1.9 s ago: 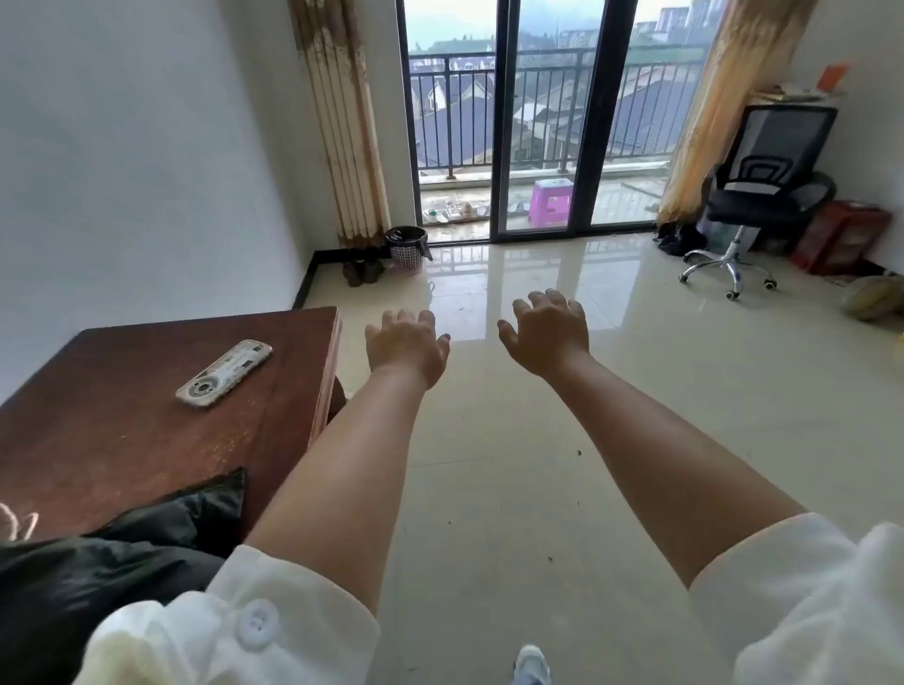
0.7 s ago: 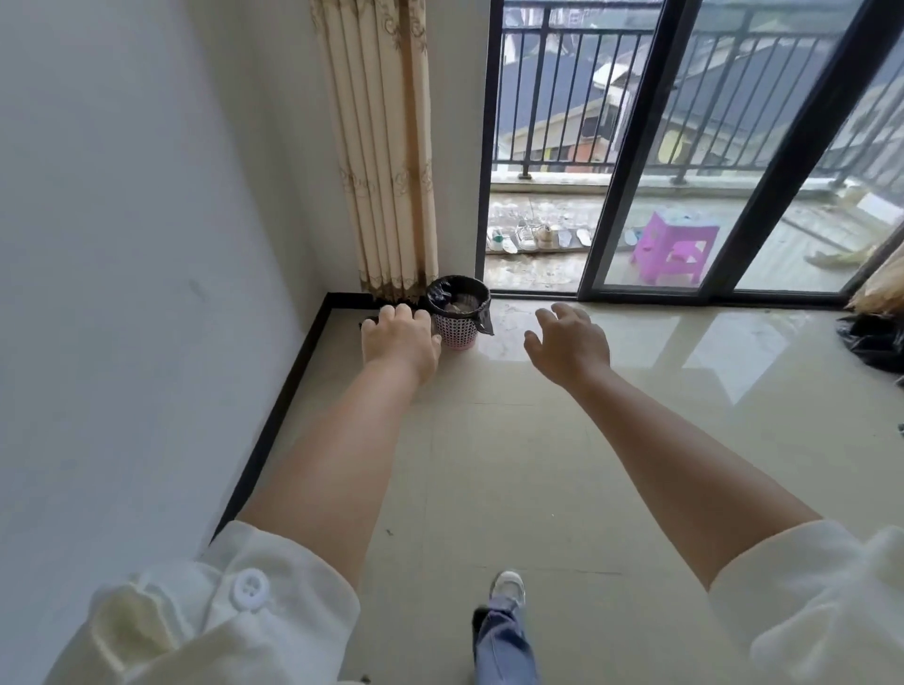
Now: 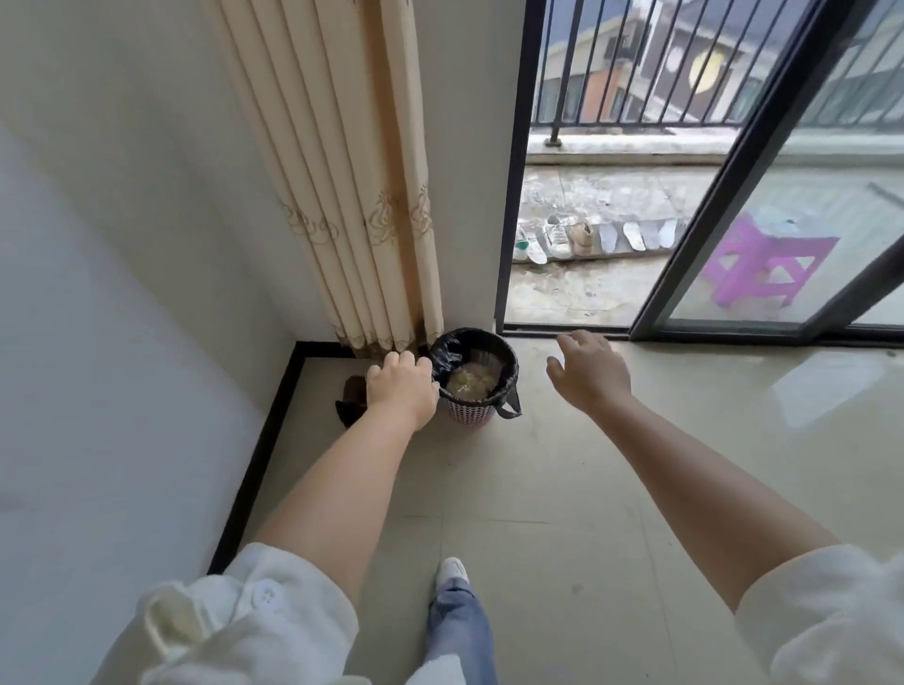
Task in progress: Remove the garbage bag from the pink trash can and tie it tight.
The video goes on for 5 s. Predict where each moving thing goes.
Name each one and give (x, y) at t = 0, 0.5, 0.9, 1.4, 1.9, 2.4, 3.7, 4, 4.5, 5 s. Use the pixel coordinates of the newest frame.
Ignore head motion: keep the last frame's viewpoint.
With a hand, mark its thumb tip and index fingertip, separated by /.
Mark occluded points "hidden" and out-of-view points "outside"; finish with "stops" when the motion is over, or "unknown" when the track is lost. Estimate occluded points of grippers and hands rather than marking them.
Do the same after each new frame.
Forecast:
left hand: (434, 376)/(418, 362) (440, 333)/(430, 333) (440, 372)/(435, 371) (456, 396)/(451, 402) (464, 387)/(459, 390) (473, 390)/(465, 380) (411, 364)/(414, 359) (426, 347)/(431, 347) (428, 336)/(428, 344) (453, 309)/(456, 311)
right hand: (553, 355)/(562, 345) (523, 345)/(529, 347) (493, 384)/(499, 382) (479, 407)/(483, 409) (480, 375)/(489, 377) (497, 379)/(500, 383) (521, 345)/(518, 349) (506, 336)/(513, 346) (504, 351)/(504, 338) (509, 314)/(507, 316)

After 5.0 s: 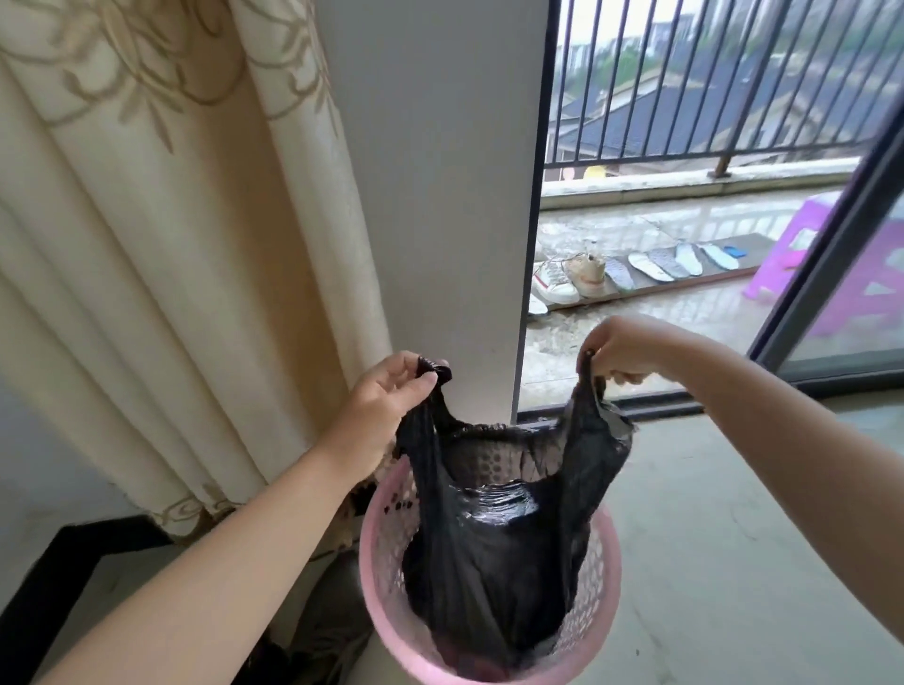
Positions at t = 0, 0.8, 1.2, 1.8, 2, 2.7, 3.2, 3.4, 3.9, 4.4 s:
black garbage bag: (501, 537) (869, 397) outside outside outside outside outside outside stops
left hand: (435, 375)/(445, 376) outside outside outside outside outside outside outside outside outside

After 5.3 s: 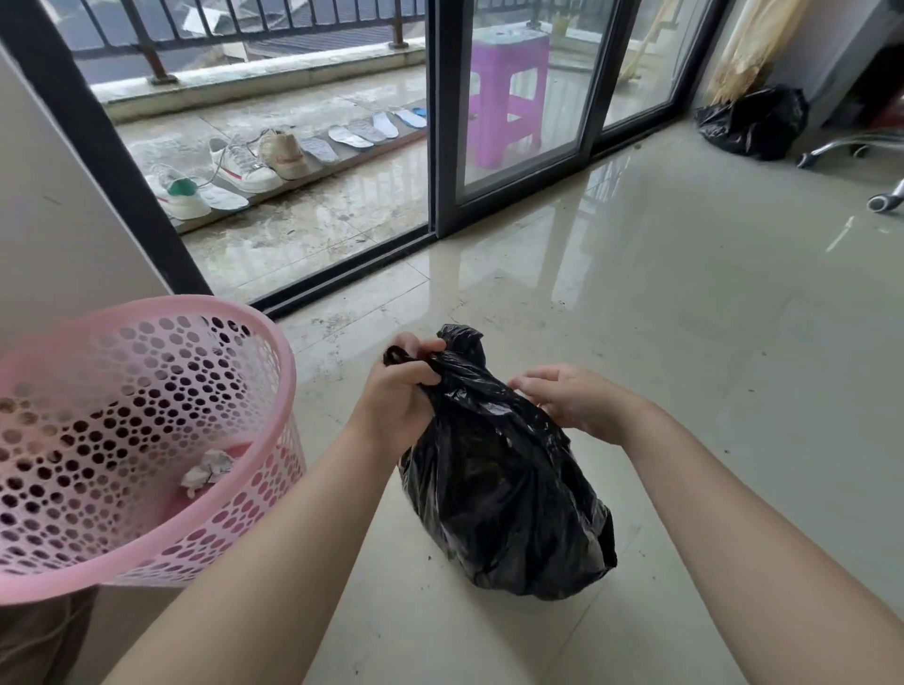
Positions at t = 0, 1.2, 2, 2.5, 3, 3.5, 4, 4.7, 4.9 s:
black garbage bag: (506, 483) (498, 488) (514, 505) (513, 516) (527, 506) (518, 561) (503, 536) stops
left hand: (439, 381)/(414, 363) (415, 384)/(406, 360) (416, 408)/(394, 453) (385, 378)/(339, 385) (461, 390)/(491, 414) (489, 419)/(484, 423) (458, 407)/(479, 417) (522, 436)/(483, 452) (488, 422)/(487, 447)
right hand: (505, 382)/(495, 397) (551, 349)/(554, 342) (623, 396)/(645, 432) (617, 417)/(634, 399) (613, 380)/(590, 404) (529, 408)/(553, 445) (564, 408)/(567, 418) (551, 384)/(543, 392) (579, 399)/(562, 384)

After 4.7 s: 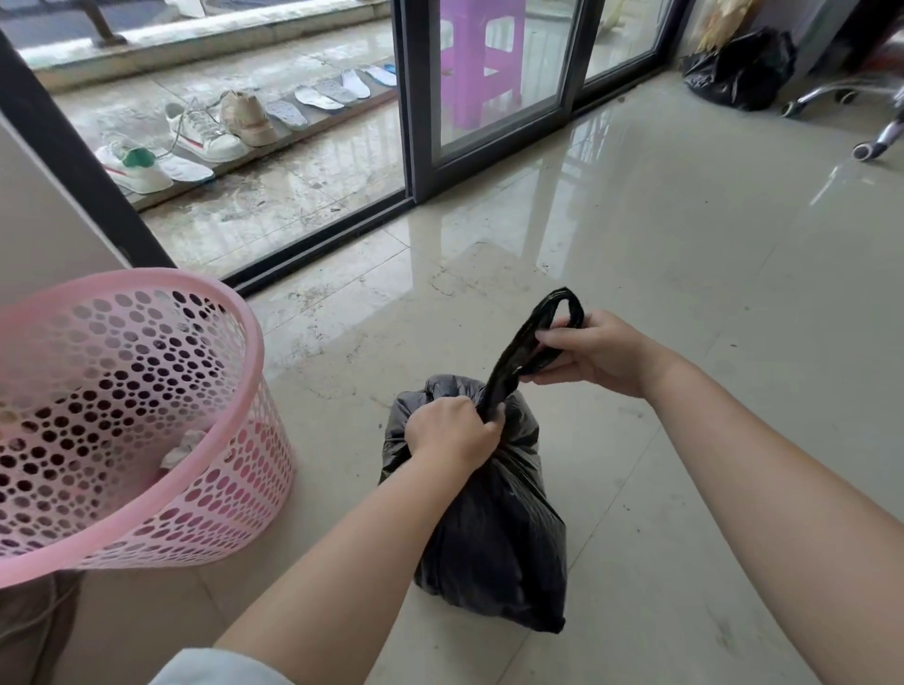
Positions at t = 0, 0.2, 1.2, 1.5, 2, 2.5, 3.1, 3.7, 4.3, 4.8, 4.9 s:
black garbage bag: (487, 508) (484, 503) (496, 461) (459, 428) (484, 456) (470, 506) (481, 481) (477, 509) stops
left hand: (502, 398)/(465, 416) (468, 385)/(468, 411) (434, 370)/(457, 368) (435, 394)/(444, 373) (444, 438)/(440, 419) (430, 410)/(436, 398) (429, 394)/(452, 371) (466, 440)/(468, 438) (383, 343)/(389, 401) (433, 389)/(427, 425) (444, 401)/(426, 411)
right hand: (529, 343)/(520, 350) (559, 357)/(542, 343) (515, 346)/(508, 340) (525, 392)/(510, 385) (521, 403)/(488, 362) (507, 409)/(503, 419) (521, 408)/(509, 416) (502, 402)/(480, 385) (491, 419)/(505, 428) (525, 457)/(527, 459) (540, 462)/(528, 458)

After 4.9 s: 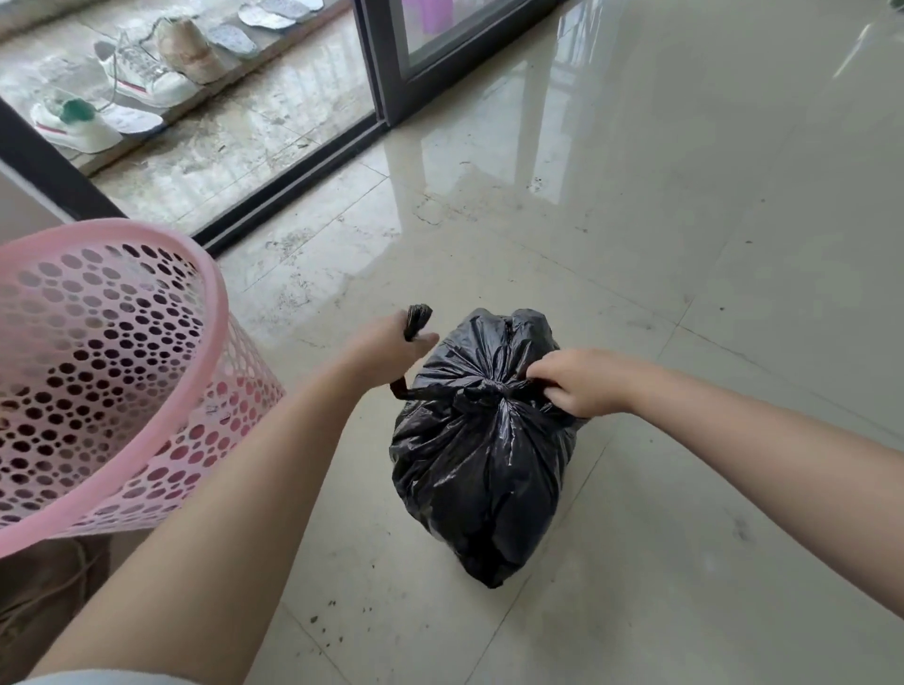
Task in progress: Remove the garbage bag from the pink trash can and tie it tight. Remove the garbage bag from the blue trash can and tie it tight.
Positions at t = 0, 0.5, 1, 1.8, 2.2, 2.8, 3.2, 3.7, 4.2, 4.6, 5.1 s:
black garbage bag: (483, 441) (482, 440) (628, 247) hidden hidden hidden outside outside outside outside outside
left hand: (435, 330)/(417, 342) (491, 199)/(463, 215) outside unknown
right hand: (544, 383)/(532, 381) (572, 276)/(550, 279) unknown

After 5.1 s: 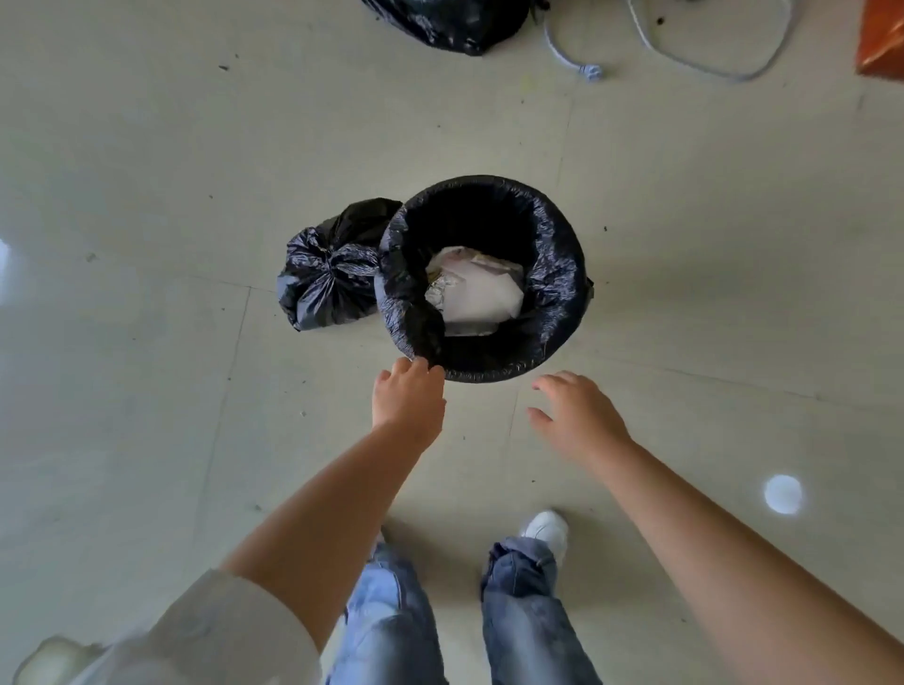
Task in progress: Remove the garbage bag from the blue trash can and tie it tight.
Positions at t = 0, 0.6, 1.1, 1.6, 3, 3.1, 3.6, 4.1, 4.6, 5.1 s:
black garbage bag: (483, 277) (483, 293) (485, 272) (481, 286) (476, 283) (472, 279) (425, 200) (189, 351) (212, 420) (222, 401)
left hand: (440, 391)/(433, 368) (458, 386)/(456, 379) (459, 321)/(449, 319) (450, 337)/(445, 342) (356, 249)/(351, 267) (345, 198)/(346, 225) outside outside (121, 440)/(18, 386) (112, 408)/(127, 417)
right hand: (530, 401)/(534, 376) (491, 373)/(498, 371) (488, 314)/(491, 307) (509, 341)/(517, 330) (598, 221)/(604, 243) (587, 165)/(585, 199) outside outside (122, 350)/(121, 310) (153, 350)/(148, 341)

